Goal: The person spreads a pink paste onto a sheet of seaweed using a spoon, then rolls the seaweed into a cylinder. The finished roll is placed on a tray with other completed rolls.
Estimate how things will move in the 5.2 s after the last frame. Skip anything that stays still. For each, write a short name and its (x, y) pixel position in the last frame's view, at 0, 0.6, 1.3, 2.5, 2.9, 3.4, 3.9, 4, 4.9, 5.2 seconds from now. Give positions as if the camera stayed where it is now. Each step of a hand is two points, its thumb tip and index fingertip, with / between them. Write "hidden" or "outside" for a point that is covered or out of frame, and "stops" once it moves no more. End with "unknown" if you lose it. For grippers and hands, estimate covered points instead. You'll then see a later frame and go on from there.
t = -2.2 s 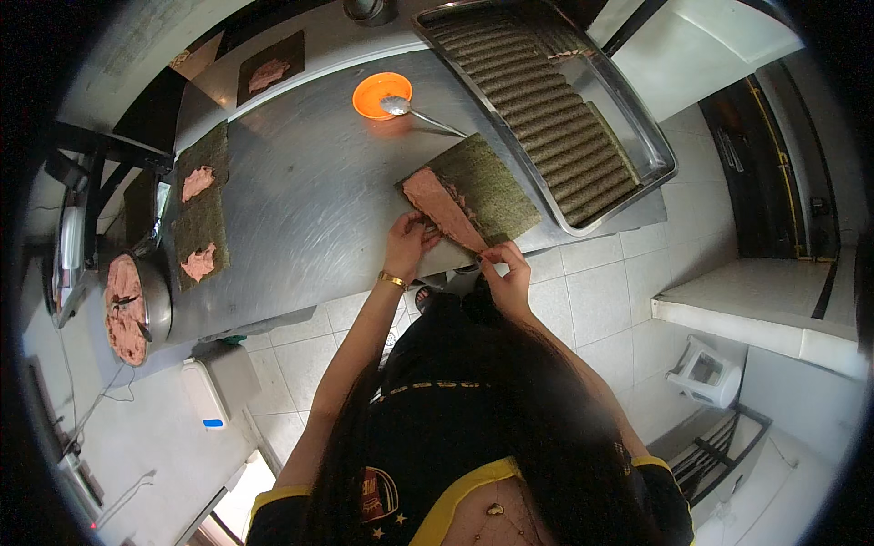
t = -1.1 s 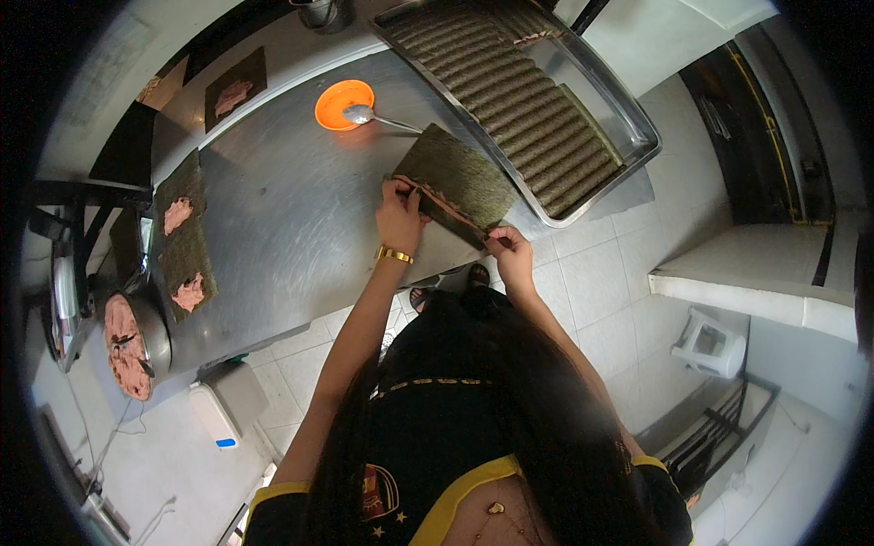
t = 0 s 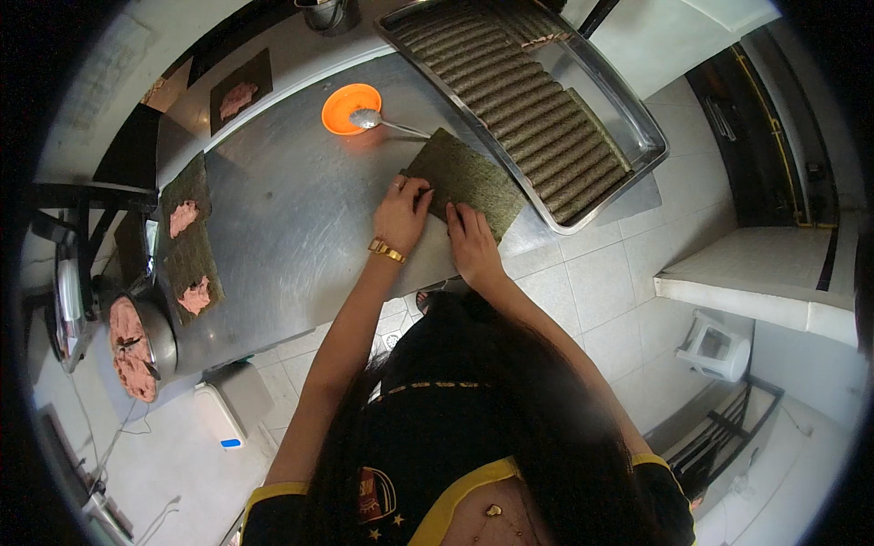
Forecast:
seaweed wrap with pink paste: (463, 187) (466, 184) (439, 207) (438, 215) (438, 214) (440, 217) (439, 213) (440, 211) (435, 220) (434, 216)
left hand: (428, 195)/(424, 187) (424, 207)/(435, 189) (410, 241)/(417, 223) (383, 250)/(392, 226) (406, 250)/(414, 230) (407, 249)/(417, 230) (407, 241)/(418, 213) (403, 243)/(414, 214) (382, 246)/(389, 227) (380, 250)/(385, 229)
right hand: (456, 237)/(453, 204) (451, 222)/(456, 200) (450, 243)/(448, 221) (445, 254)/(445, 239) (448, 253)/(443, 240) (477, 257)/(478, 236) (441, 253)/(435, 230) (441, 249)/(435, 228) (477, 243)/(474, 230) (432, 247)/(426, 233)

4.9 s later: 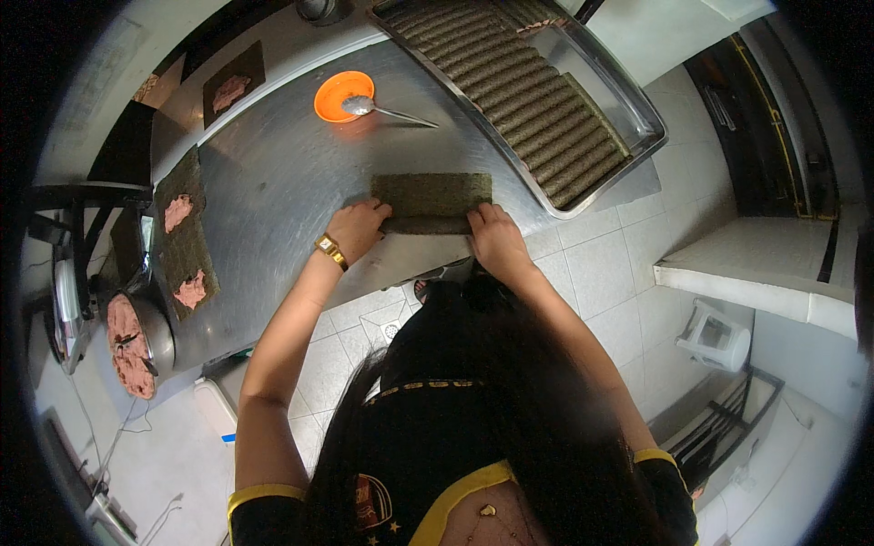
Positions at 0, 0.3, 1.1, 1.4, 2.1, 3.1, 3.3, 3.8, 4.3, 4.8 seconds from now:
left hand: (377, 234)/(384, 214) (375, 238)/(380, 216) (391, 237)/(392, 212) (391, 234)/(394, 206) (389, 230)/(392, 213) (391, 224)/(394, 207) (391, 225)/(397, 207) (395, 219)/(399, 191) (391, 216)/(393, 203) (393, 216)/(395, 205)
right hand: (474, 229)/(471, 216) (428, 234)/(422, 220) (451, 235)/(445, 212) (431, 239)/(423, 221) (474, 217)/(473, 208) (471, 218)/(468, 204) (479, 217)/(476, 201) (434, 218)/(422, 196) (462, 214)/(457, 195) (444, 224)/(436, 201)

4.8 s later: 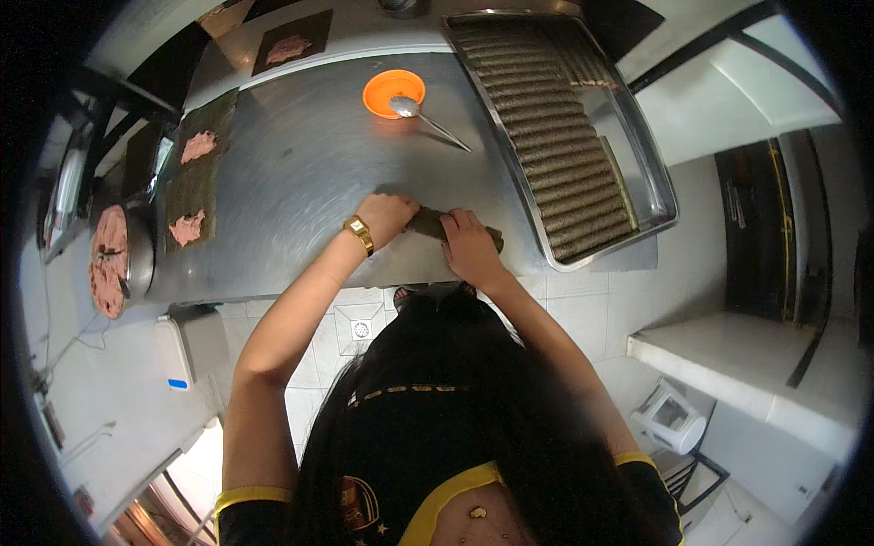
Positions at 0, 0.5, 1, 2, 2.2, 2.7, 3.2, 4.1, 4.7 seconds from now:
seaweed wrap with pink paste: (436, 224) (402, 194) (416, 200) stops
left hand: (401, 221)/(407, 211) (406, 233)/(409, 198) stops
right hand: (446, 243)/(446, 219) (415, 211)/(414, 191) (380, 117)/(385, 102) (389, 121)/(387, 110) (392, 143)/(383, 130) (417, 152)/(404, 140) (392, 110)/(401, 103) (418, 164)/(394, 151) (421, 137)/(406, 114)

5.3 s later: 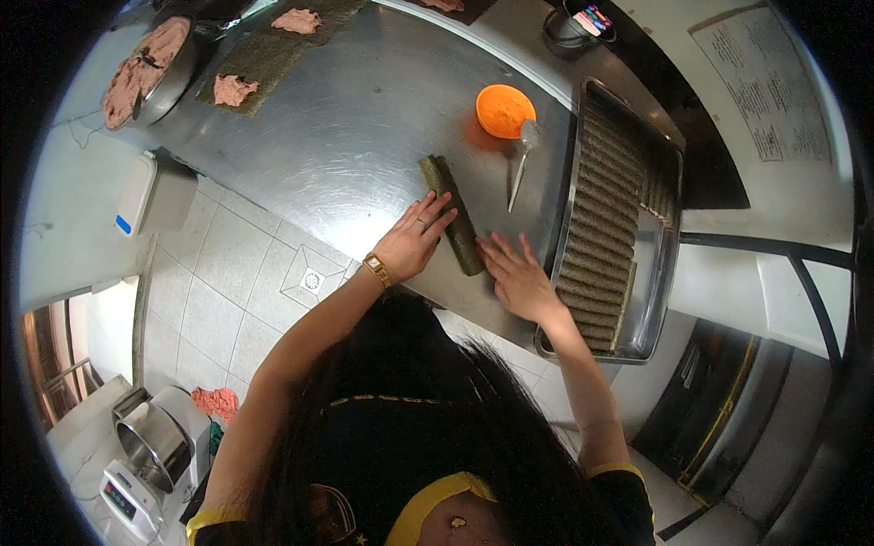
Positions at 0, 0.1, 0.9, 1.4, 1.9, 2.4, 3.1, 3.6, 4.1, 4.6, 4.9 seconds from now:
seaweed wrap with pink paste: (453, 216) (454, 216) (452, 214) (431, 230) (429, 241) (432, 238) (435, 236) (450, 245) (436, 237) stops
metal spoon: (523, 160) (523, 160) (523, 160) (523, 160) (523, 160) (523, 160) (523, 160) (523, 160) (517, 148) (551, 256) (520, 292)
left hand: (432, 238)/(453, 210) (432, 237)/(454, 209) (428, 234)/(448, 205) (401, 230)/(418, 207) (386, 235)/(403, 218) (391, 228)/(411, 208) (397, 221)/(406, 211) (435, 258)/(457, 235) (439, 255)/(455, 238) (455, 270)/(470, 250) (459, 267)/(470, 250)
right hand: (497, 281)/(483, 249) (501, 298)/(486, 267) (456, 180)/(454, 149) (441, 247)/(438, 219) (462, 275)/(466, 256) (434, 257)/(437, 237) (462, 262)/(467, 245) (477, 269)/(481, 255) (494, 160)/(511, 148) (549, 264)/(543, 260) (519, 294)/(521, 289)

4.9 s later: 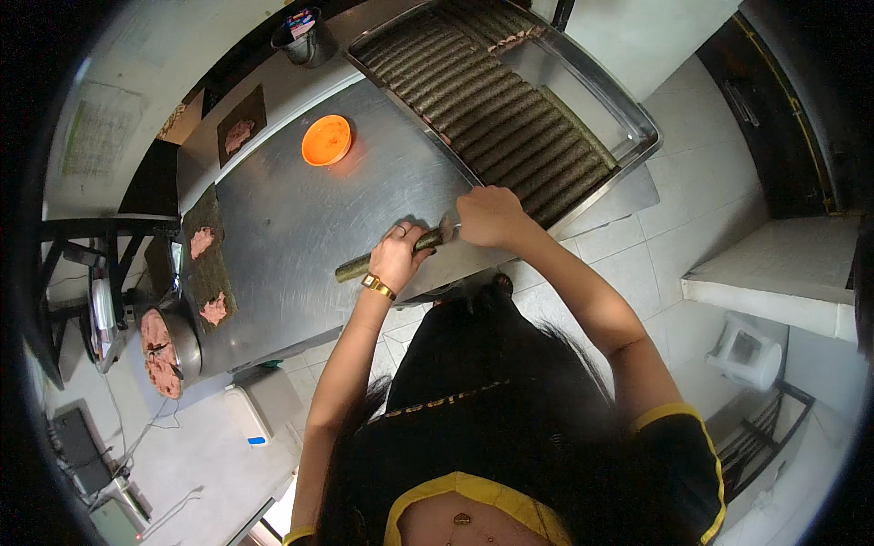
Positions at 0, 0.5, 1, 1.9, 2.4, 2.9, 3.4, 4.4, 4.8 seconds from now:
seaweed wrap with pink paste: (391, 255) (389, 256) (387, 256) (388, 257) (382, 261) (377, 262) (373, 297) (378, 323) (464, 158)
metal spoon: (456, 225) (456, 233) (374, 185) (323, 265) (355, 161) stops
left hand: (428, 252)/(421, 233) (435, 250)/(431, 231) (443, 248)/(434, 225) (426, 245)/(411, 232) (404, 261)/(392, 239) (369, 275)/(367, 256) (362, 312)/(356, 298) (368, 344)/(366, 327) (366, 282)/(369, 265)
right hand: (468, 225)/(472, 218) (465, 226)/(474, 218) (411, 169)/(396, 173) (316, 248)/(322, 244) (379, 156)/(368, 153) (387, 200)/(375, 180) (412, 285)/(394, 277) (402, 316)/(379, 310) (487, 178)/(461, 151)

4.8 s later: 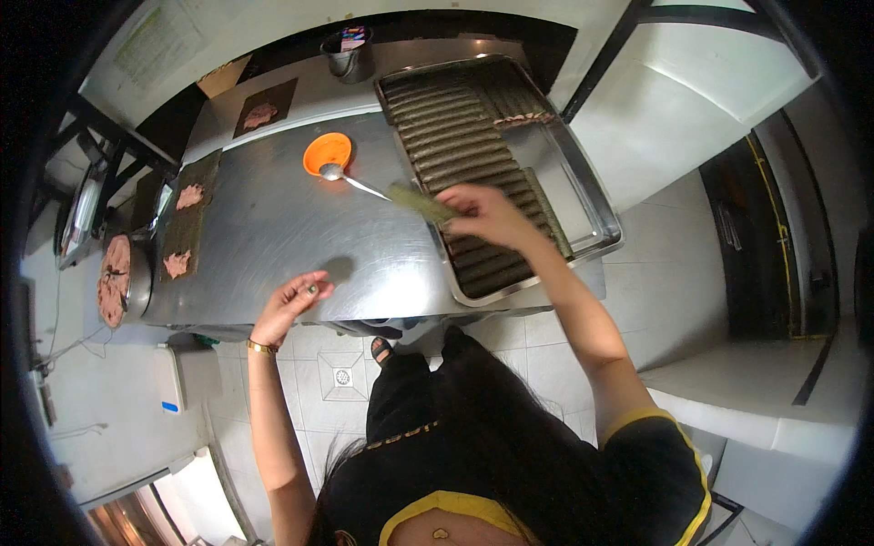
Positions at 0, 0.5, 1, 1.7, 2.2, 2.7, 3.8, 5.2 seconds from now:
seaweed wrap with pink paste: (433, 209) (558, 199) (559, 211) stops
seaweed sheet with dollop of pink paste: (265, 109) (265, 109) (265, 109) (265, 109) (265, 109) (254, 118) (273, 108) (229, 269)
left hand: (316, 287)/(324, 274) (357, 325)/(361, 306) (356, 341)/(359, 317) (346, 350)/(348, 327) (290, 287)/(294, 277) (265, 134)/(268, 133) (270, 116)/(272, 120) (188, 294)/(209, 278)
right hand: (450, 234)/(436, 203) (554, 202)/(562, 188) (556, 206)/(560, 194) (570, 190)/(573, 180) (534, 182)/(528, 166) (365, 236)/(358, 212) (373, 235)/(371, 213) (383, 176)/(376, 166)

